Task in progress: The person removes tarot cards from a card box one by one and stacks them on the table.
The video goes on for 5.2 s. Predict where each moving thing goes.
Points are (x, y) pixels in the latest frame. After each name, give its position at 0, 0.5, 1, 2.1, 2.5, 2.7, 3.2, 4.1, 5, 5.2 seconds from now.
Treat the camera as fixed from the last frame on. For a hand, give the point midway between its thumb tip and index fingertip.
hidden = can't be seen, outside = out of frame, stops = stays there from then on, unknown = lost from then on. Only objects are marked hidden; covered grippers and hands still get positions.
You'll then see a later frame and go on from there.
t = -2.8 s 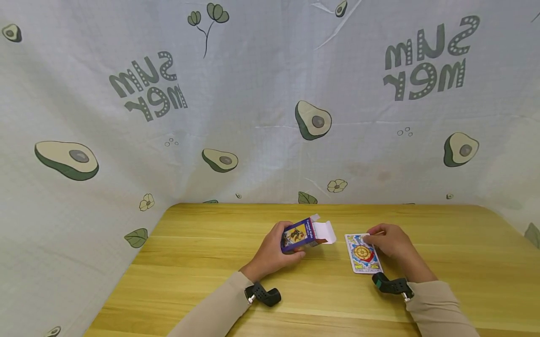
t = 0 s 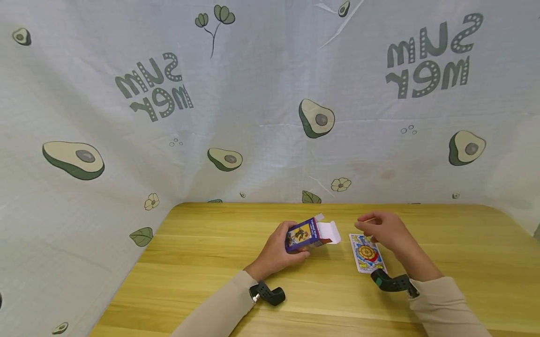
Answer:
pale tarot card with blue band: hidden hidden hidden hidden hidden hidden (321, 227) (328, 230) (335, 227) (337, 228)
right hand: (367, 224) (354, 220) (343, 222) (334, 229) (334, 231) (333, 232) (334, 234) (346, 231) (361, 225) (365, 224)

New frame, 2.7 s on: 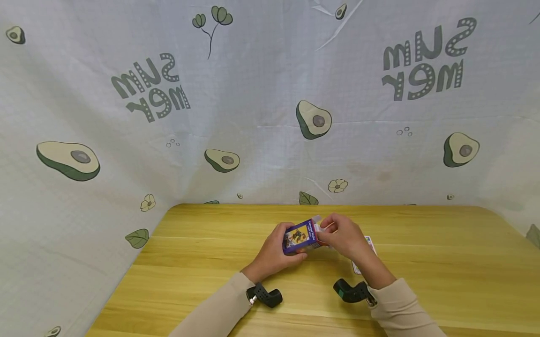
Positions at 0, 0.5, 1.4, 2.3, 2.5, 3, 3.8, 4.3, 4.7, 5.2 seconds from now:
pale tarot card with blue band: hidden (319, 228) (325, 231) (332, 228) (335, 229) (339, 227) (355, 222) (364, 222) (366, 223) (369, 229)
right hand: (330, 233) (331, 235) (343, 231) (358, 226) (361, 225) (370, 221) (386, 218) (394, 216) stops

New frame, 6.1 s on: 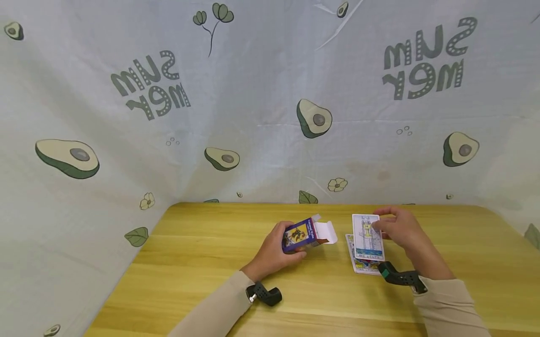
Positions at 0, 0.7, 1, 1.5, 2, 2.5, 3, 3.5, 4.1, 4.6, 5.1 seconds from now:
pale tarot card with blue band: (368, 237) (369, 245) (367, 247) (365, 248) (366, 250) (365, 251) (365, 252) (365, 251) (364, 251) (365, 257) (365, 257)
right hand: (384, 221) (383, 231) (382, 233) (380, 234) (380, 237) (380, 238) (379, 239) (379, 239) (378, 239) (377, 231) (360, 224)

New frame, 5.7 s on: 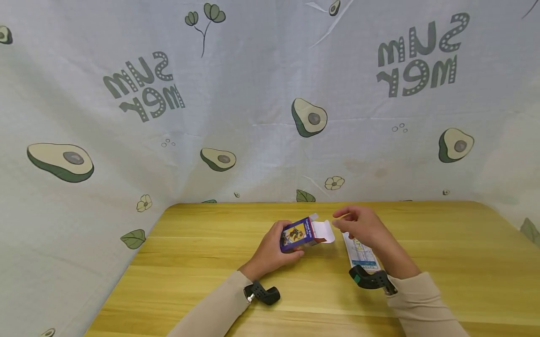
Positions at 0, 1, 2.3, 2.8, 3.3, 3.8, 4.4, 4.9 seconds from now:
tarot card with multicolored figure: hidden hidden hidden (316, 227) (318, 229) (323, 228) (327, 228) (332, 228)
right hand: (344, 221) (332, 226) (329, 237) (329, 236) (335, 233) (343, 228) (352, 226) (363, 225)

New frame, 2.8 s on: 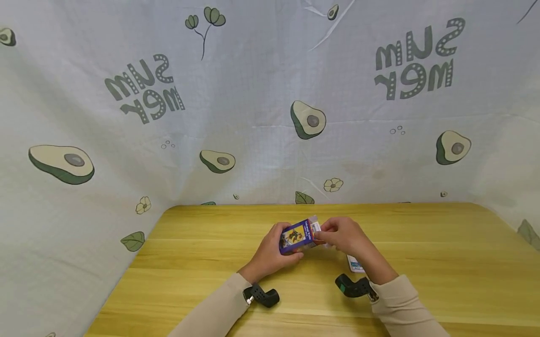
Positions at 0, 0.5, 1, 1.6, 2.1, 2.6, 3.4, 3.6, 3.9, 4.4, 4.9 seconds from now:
tarot card with multicolored figure: (316, 227) (318, 229) (322, 228) (327, 228) (331, 229) (345, 223) (355, 224) (356, 224) (359, 226) (363, 232) (365, 236)
right hand: (328, 237) (334, 234) (342, 229) (351, 226) (361, 225) (374, 219) (384, 216) (385, 216) (386, 219) (386, 218) (383, 221)

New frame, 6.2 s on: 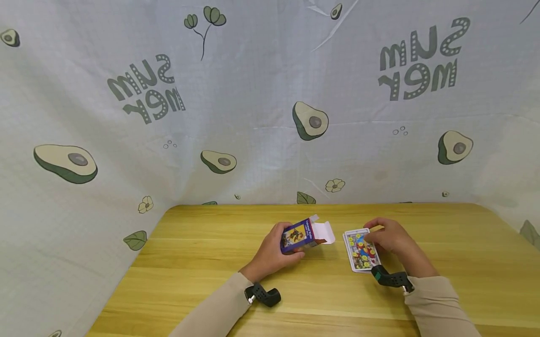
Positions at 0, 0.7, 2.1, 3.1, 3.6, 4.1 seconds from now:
purple tarot card box: (298, 236) (298, 236) (298, 236) (293, 233) (286, 232) (286, 233)
left hand: (309, 241) (309, 241) (310, 242) (302, 237) (296, 235) (293, 235)

